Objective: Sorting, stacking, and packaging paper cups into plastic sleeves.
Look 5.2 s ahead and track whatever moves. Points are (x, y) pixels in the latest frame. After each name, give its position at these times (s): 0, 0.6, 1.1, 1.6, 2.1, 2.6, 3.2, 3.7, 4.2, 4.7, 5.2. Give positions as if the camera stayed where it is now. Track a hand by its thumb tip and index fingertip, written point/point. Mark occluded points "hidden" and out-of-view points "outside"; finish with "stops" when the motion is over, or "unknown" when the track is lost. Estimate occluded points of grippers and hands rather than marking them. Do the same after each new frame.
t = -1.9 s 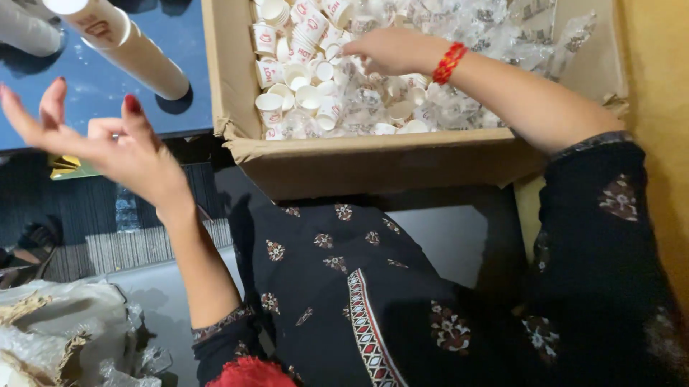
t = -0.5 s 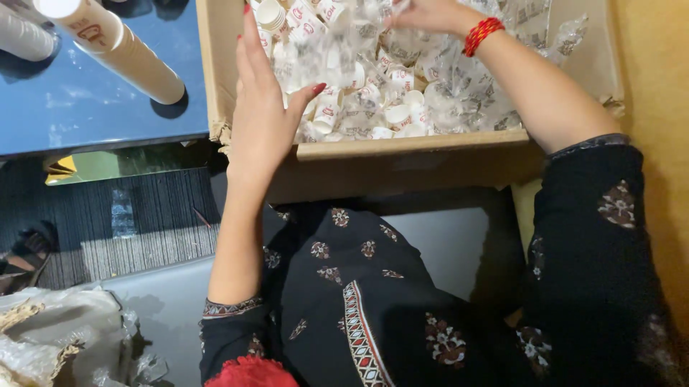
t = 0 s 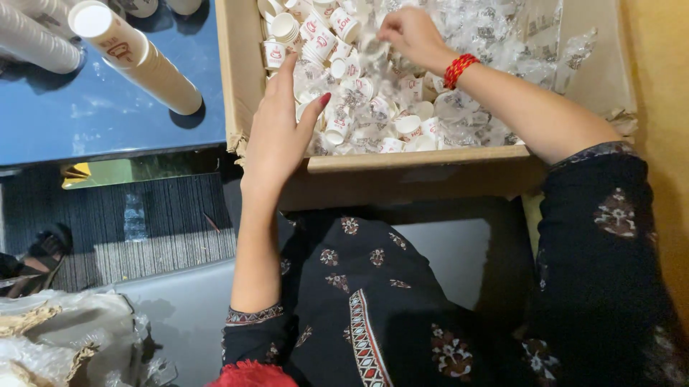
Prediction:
tall stack of white paper cups: (140, 62) (140, 62) (140, 62) (140, 62) (140, 62) (140, 62) (164, 134) (274, 61) (453, 33) (425, 11) (404, 14)
clear printed plastic sleeve: (366, 59) (300, 166) (256, 219) (259, 139) (231, 57) (134, 43) (195, 155) (299, 74) (449, 44) (420, 21) (395, 26)
left hand: (324, 99)/(291, 52) (239, 105)/(243, 83) (167, 141)/(163, 136) (149, 114)/(137, 114) (101, 94)/(112, 96) (133, 99)/(139, 111) (136, 116)/(136, 123) outside outside outside outside
right hand: (376, 34)/(385, 36) (262, 83)/(261, 72) (141, 119)/(153, 115) (129, 110)/(135, 104) (133, 51)/(130, 50) (182, 65)/(182, 61) (153, 83)/(156, 74) outside outside outside outside

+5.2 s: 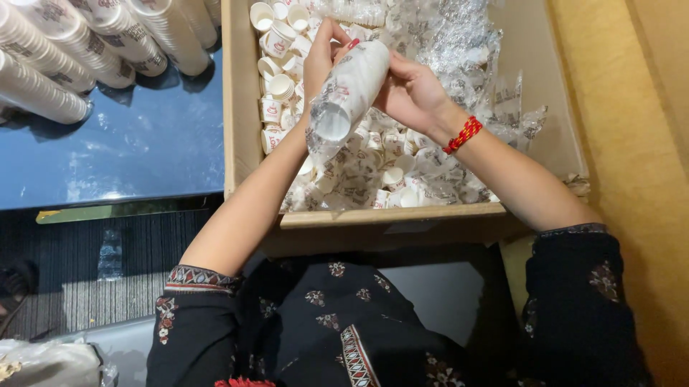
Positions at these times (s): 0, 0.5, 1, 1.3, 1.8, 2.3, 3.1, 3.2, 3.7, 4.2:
tall stack of white paper cups: (350, 91) (376, 131) (358, 98) (412, 93) (371, 101) (375, 131) (425, 77) (416, 80) (400, 96) (389, 112)
clear printed plastic sleeve: (347, 97) (373, 138) (362, 104) (417, 95) (372, 103) (376, 130) (419, 75) (413, 78) (399, 92) (387, 108)
left hand: (353, 44)/(346, 46) (359, 45)/(351, 48) (331, 24)/(326, 27) (354, 50)/(359, 63) (339, 32)/(348, 50) (348, 66)/(342, 79) (343, 77)/(332, 84) (341, 64)/(337, 72) (359, 81)/(361, 83) (354, 76)/(352, 83)
right hand: (385, 52)/(362, 44) (373, 81)/(351, 69) (377, 50)/(345, 60) (377, 43)/(348, 66) (365, 60)/(345, 76) (353, 88)/(347, 90) (386, 44)/(373, 60) (387, 44)/(375, 60) (370, 59)/(364, 73) (357, 55)/(354, 63)

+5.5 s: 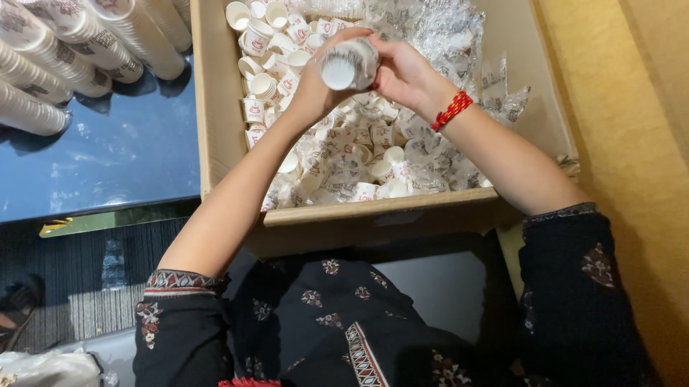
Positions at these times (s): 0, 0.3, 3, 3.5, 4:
tall stack of white paper cups: (350, 65) (292, 19) (63, 142) stops
clear printed plastic sleeve: (350, 65) (292, 19) (63, 142) stops
left hand: (371, 87)/(368, 35) (347, 42)/(341, 29) (249, 253)/(227, 257) (237, 248)/(214, 249) (91, 281)/(43, 285)

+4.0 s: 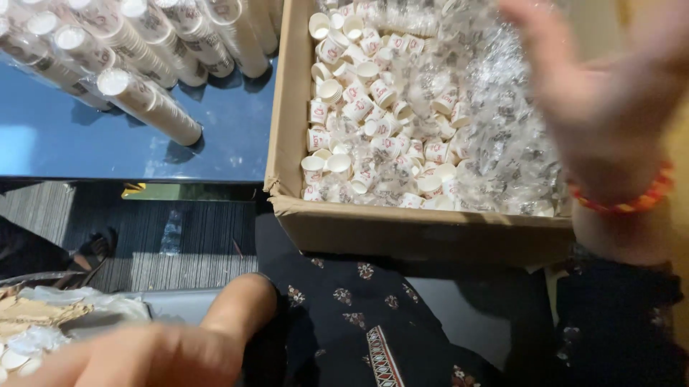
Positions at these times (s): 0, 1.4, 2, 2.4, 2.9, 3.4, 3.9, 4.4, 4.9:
short stack of white paper cups: hidden hidden (374, 139) (378, 137) (394, 130) (384, 131) (394, 121) (398, 122) (387, 130)
white paper cup with red print: hidden hidden hidden (408, 156) (402, 128) hidden hidden hidden hidden
few nested paper cups: hidden hidden hidden hidden hidden (412, 156) (424, 109) (405, 121) hidden
left hand: (234, 224)/(210, 219) (380, 135)/(382, 121) (363, 148)/(369, 133) (369, 159)/(374, 138) (391, 155)/(410, 107) (378, 150)/(377, 128) (395, 144)/(400, 104) (396, 140)/(388, 126) (354, 146)/(352, 127)
right hand: (473, 57)/outside (463, 108)/(459, 99) (425, 185)/(399, 153) (419, 175)/(411, 151) (393, 150)/(399, 131) (428, 191)/(402, 162) (418, 104)/(414, 110) (409, 124)/(407, 130) (429, 185)/(439, 173)

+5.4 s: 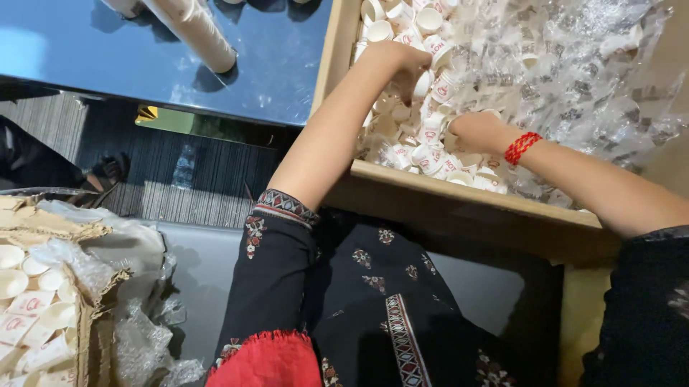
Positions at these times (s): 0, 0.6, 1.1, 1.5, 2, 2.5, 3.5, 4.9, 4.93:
short stack of white paper cups: (422, 84) (448, 78) (444, 60) (467, 52) (458, 45) (412, 55) (452, 51) (470, 57) (471, 54)
bunch of nested paper cups: (452, 129) (485, 58) (498, 51) (499, 36) (471, 38) hidden hidden hidden hidden
few nested paper cups: hidden hidden hidden hidden hidden (414, 133) (471, 74) (486, 51) (487, 47)
left hand: (398, 107)/(416, 70) (439, 96)/(458, 59) (448, 82)/(453, 42) (460, 87)/(472, 43) (451, 82)/(477, 20) (394, 82)/(410, 40) (443, 84)/(467, 36) (461, 83)/(479, 13) (461, 83)/(480, 12)
right hand: (461, 143)/(461, 139) (493, 54)/(484, 57) (500, 47)/(506, 40) (492, 37)/(493, 35) (473, 47)/(465, 40) (422, 158)/(406, 139) (471, 36)/(454, 56) (498, 24)/(488, 52) (500, 22)/(485, 51)

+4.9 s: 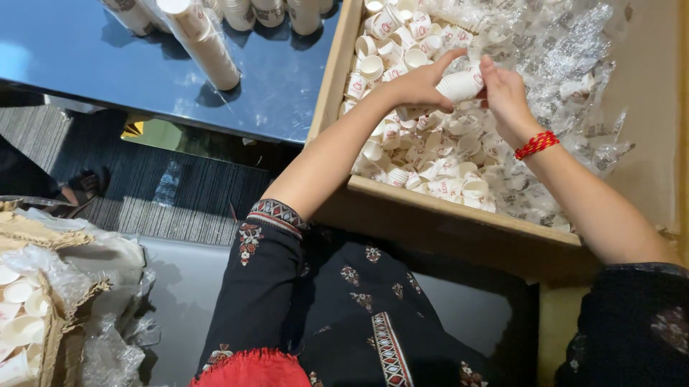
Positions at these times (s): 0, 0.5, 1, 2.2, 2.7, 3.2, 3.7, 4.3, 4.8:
short stack of white paper cups: (458, 86) hidden hidden hidden hidden (443, 96) (453, 85) (458, 72) (452, 84)
white paper cup with red print: hidden (402, 170) (430, 150) hidden hidden hidden hidden hidden hidden
bunch of white paper cups with red print: hidden hidden hidden hidden (410, 169) (483, 71) (499, 60) (511, 69) (499, 79)
left hand: (449, 111)/(466, 50) (383, 103)/(398, 74) (397, 131)/(417, 106) (377, 116)/(398, 88) (387, 127)/(405, 96) (424, 122)/(456, 80) (440, 112)/(472, 66) (451, 98)/(473, 50) (441, 108)/(462, 64)
right hand: (484, 60)/(471, 84) (412, 181)/(403, 162) (419, 134)/(415, 147) (420, 180)/(413, 154) (421, 182)/(415, 164) (471, 71)/(488, 53) (491, 52)/(509, 39) (501, 56)/(513, 55) (487, 77)/(488, 63)

